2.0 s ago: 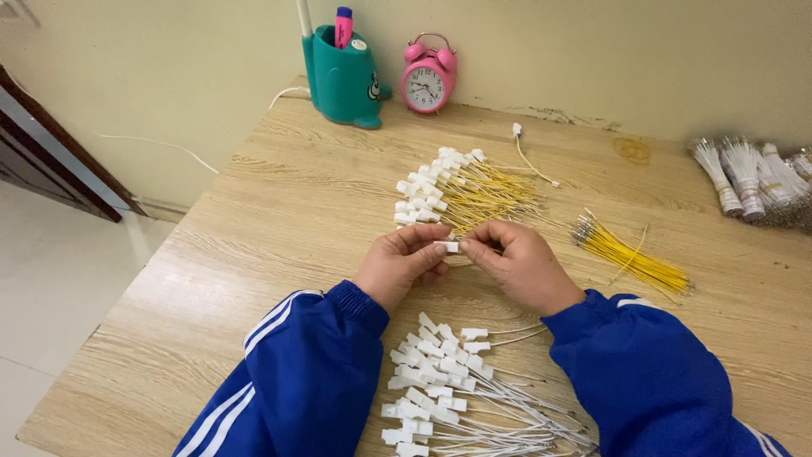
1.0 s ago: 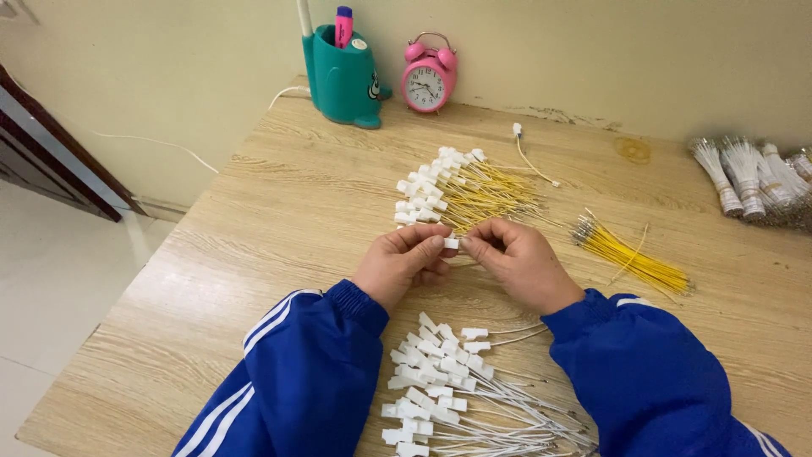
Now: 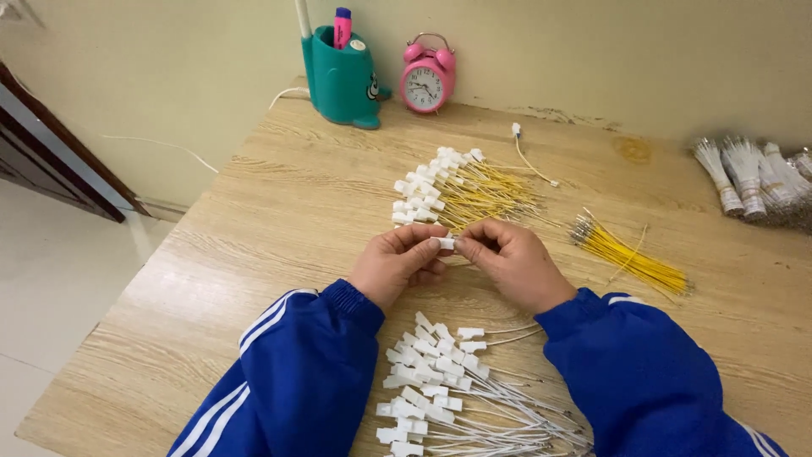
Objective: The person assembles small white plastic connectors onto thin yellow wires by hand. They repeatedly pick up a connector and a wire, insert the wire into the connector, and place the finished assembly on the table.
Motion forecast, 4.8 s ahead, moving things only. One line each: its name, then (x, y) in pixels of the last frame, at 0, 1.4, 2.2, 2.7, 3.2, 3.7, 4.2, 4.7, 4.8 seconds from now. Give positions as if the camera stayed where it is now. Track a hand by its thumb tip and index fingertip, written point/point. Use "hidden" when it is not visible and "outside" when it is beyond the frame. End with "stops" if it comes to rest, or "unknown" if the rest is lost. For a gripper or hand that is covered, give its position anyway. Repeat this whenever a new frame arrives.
white connector with white lead: (471, 333) (471, 333) (471, 333) (471, 333) (471, 333) (471, 333) (458, 316) (456, 254) (455, 252)
left hand: (437, 243)/(443, 233) (430, 238)/(437, 228) (431, 240)/(439, 232) (433, 240)/(440, 231) (433, 237)/(439, 228) (423, 226)/(419, 206) (431, 233)/(436, 223) (461, 267)/(462, 245) (460, 260)/(461, 242)
right hand: (459, 240)/(458, 240) (464, 244)/(464, 245) (463, 246)/(466, 246) (459, 246)/(463, 246) (457, 242)/(463, 247) (485, 332)/(494, 317) (470, 324)/(476, 317) (469, 263)/(469, 264) (469, 260)/(469, 263)

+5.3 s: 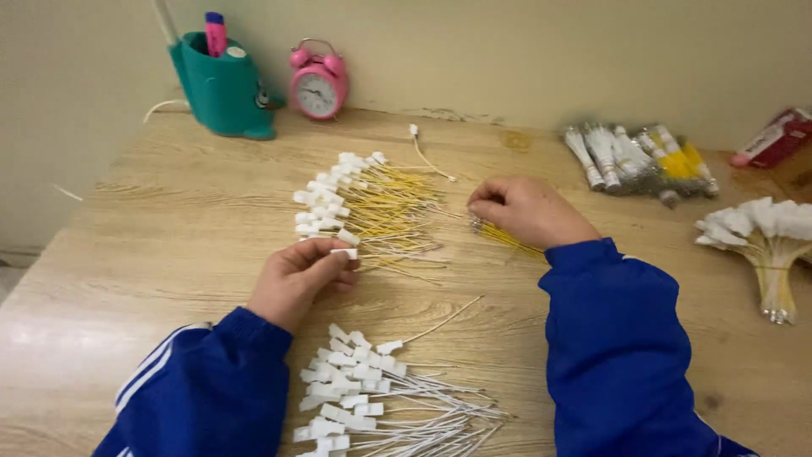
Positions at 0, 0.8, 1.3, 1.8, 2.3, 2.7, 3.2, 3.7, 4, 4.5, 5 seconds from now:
thin yellow wire: hidden (546, 259) (486, 252) (403, 241) (404, 243) (402, 246) (399, 249) (398, 252) (398, 255) (397, 260) (397, 263)
right hand: (470, 207)/(472, 206) (509, 255)/(509, 249) (481, 190)/(477, 186) (386, 246)/(387, 247) (383, 251)/(388, 249) (382, 251)/(387, 252) (380, 247)/(383, 251) (375, 250)/(379, 254) (374, 251)/(379, 254) (367, 257)/(376, 259) (367, 260)/(373, 261)

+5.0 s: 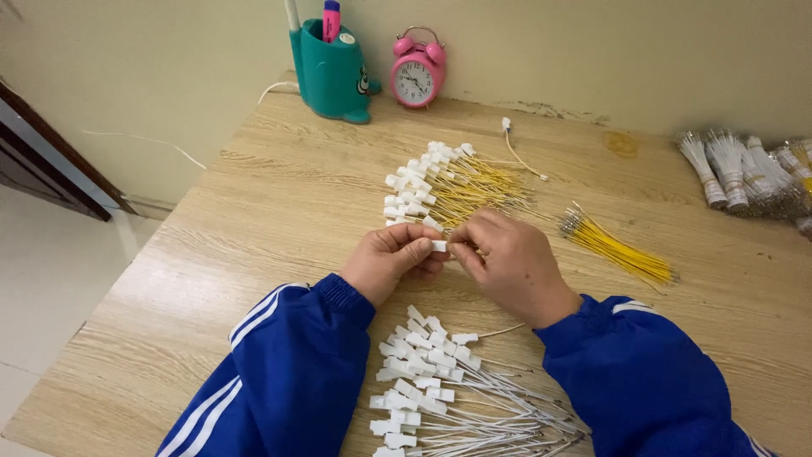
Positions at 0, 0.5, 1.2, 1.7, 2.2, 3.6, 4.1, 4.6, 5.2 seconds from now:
white connector with white lead: (438, 245) (435, 238) (432, 225) stops
white connector with white lead: (464, 338) (464, 338) (464, 338) (457, 305) (450, 256) (439, 251) stops
left hand: (431, 242)/(439, 236) (426, 235)/(435, 229) (417, 223)/(417, 207) (423, 229)/(429, 216) (451, 262)/(455, 245) (436, 256)/(442, 241) stops
right hand: (453, 245)/(458, 247) (449, 234)/(460, 240) (484, 339)/(486, 326) (478, 317)/(487, 307) (461, 262)/(472, 271) (593, 216)/(597, 216) (597, 214)/(599, 214) (591, 231)/(597, 232) (582, 222)/(588, 227)

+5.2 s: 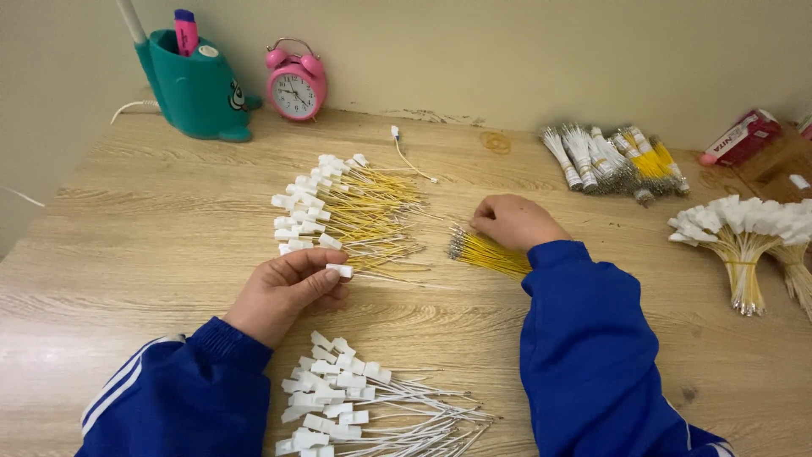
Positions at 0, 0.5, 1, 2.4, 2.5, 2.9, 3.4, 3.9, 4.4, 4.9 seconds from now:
thin yellow wire: hidden (489, 235) (483, 178) (376, 265) (379, 263) (383, 259) (387, 259) (384, 267) stops
left hand: (335, 275)/(342, 259) (335, 275)/(342, 258) (336, 278)/(342, 261) (339, 268)/(343, 264) (337, 266)/(342, 264) (328, 260)/(337, 253) (326, 259)/(338, 252) (329, 261)/(339, 254) stops
right hand: (471, 220)/(479, 223) (450, 223)/(459, 223) (473, 173)/(472, 176) (345, 272)/(345, 264) (348, 264)/(353, 266) (362, 263)/(371, 264) (366, 261)/(371, 264) (359, 265)/(369, 267) (356, 264)/(362, 266) (353, 260)/(368, 268)

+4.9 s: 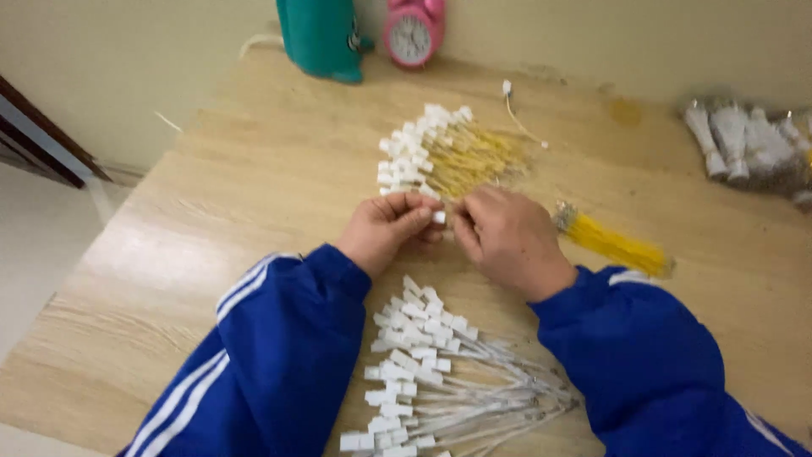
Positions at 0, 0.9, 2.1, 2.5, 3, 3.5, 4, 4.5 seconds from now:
white connector with white lead: (438, 217) (428, 195) stops
white connector with white lead: (467, 333) (455, 319) (446, 221) (441, 222) (444, 224) (444, 224) (443, 225) (450, 228)
thin yellow wire: hidden hidden hidden hidden hidden (611, 221) (613, 203) (530, 226)
left hand: (430, 214)/(436, 207) (413, 191)/(414, 171) (439, 222)/(445, 210) (435, 224)/(442, 212) (438, 224)/(444, 213) (439, 226)/(444, 215) (438, 227)/(444, 214) (445, 230)/(450, 216)
right hand: (455, 212)/(467, 224) (456, 330)/(471, 320) (549, 200)/(555, 196) (564, 233)/(573, 234) (572, 223)/(579, 230) (586, 213)/(584, 208) (595, 193)/(585, 193) (497, 217)/(495, 219)

